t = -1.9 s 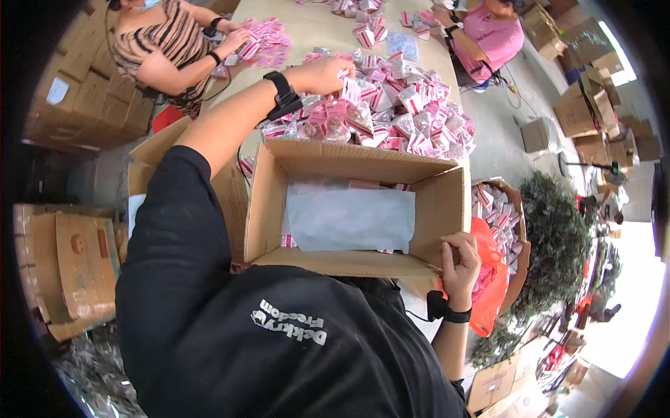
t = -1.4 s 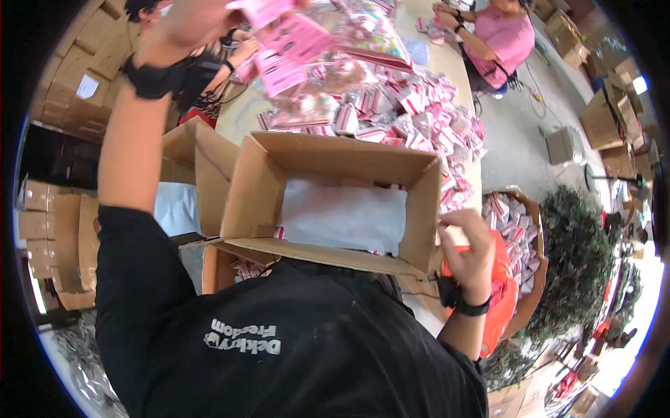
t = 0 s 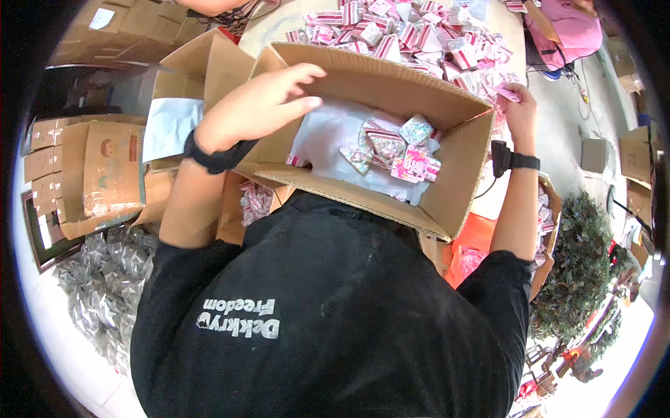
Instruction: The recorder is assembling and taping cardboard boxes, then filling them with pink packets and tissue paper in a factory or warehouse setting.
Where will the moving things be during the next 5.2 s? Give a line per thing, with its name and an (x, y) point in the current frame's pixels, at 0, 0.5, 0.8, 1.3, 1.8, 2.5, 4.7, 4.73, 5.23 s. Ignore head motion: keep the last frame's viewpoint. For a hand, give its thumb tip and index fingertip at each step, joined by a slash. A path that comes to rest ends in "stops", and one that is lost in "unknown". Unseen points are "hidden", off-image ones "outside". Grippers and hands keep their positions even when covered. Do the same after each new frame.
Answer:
bunch of pink packets: (490, 96) (536, 76) (319, 155) (319, 140) stops
bunch of pink packets: hidden hidden hidden (492, 155) (469, 158) (542, 141) (335, 136) stops
bunch of pink packets: hidden hidden hidden hidden hidden hidden (505, 109) (507, 106) (559, 91)
left hand: (312, 102)/(320, 78) (329, 81)/outside (324, 136)/(337, 79) (295, 125)/(296, 103) (282, 157)/(280, 128) (283, 144)/(279, 119) (271, 119)/(263, 101) stops
right hand: (506, 95)/(503, 86) (570, 83)/(563, 42) (335, 116)/(329, 105) (504, 148)/(508, 140) (479, 164)/(487, 149) (582, 164)/(585, 159) (493, 113)/(495, 122) (495, 111)/(497, 120) (602, 119)/(602, 105)

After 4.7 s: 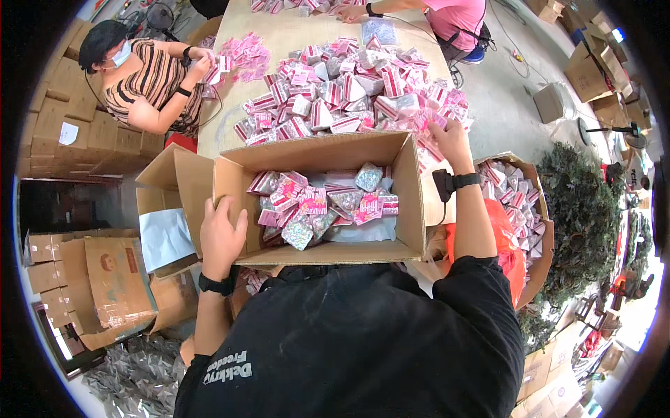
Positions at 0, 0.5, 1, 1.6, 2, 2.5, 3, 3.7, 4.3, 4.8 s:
bunch of pink packets: (431, 118) (448, 89) (325, 213) (363, 209) (357, 207) (357, 207) hidden hidden hidden hidden
left hand: (242, 213)/(231, 199) (243, 214)/(231, 201) (250, 213)/(233, 189) (357, 225)/(364, 167) (321, 187)/(331, 154) (334, 237)/(343, 181) (293, 244)/(312, 181) (251, 226)/(227, 238) (300, 225)/(282, 221) (296, 265)/(285, 249)
right hand: (429, 125)/(436, 132) (507, 80)/(503, 66) (377, 204)/(374, 188) (405, 194)/(426, 187) (411, 187)/(425, 190) (384, 206)/(402, 203) (373, 230)/(372, 208) (371, 218)/(377, 211) (371, 217)/(384, 204) (368, 207)/(366, 205)

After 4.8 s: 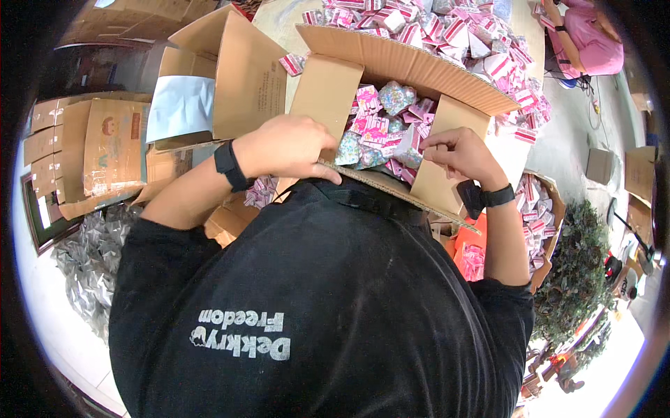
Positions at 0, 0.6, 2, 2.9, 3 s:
brown cardboard box: (387, 131) (391, 124) (380, 134) (371, 159) (373, 159)
left hand: (329, 183)/(321, 159) (357, 139)/(343, 74) (338, 117)/(329, 50) (333, 92)/(342, 87) (337, 94)/(346, 90)
right hand: (430, 156)/(427, 152) (410, 166)/(423, 184) (443, 140)/(486, 116) (444, 219)/(444, 205) (443, 226)/(443, 211)

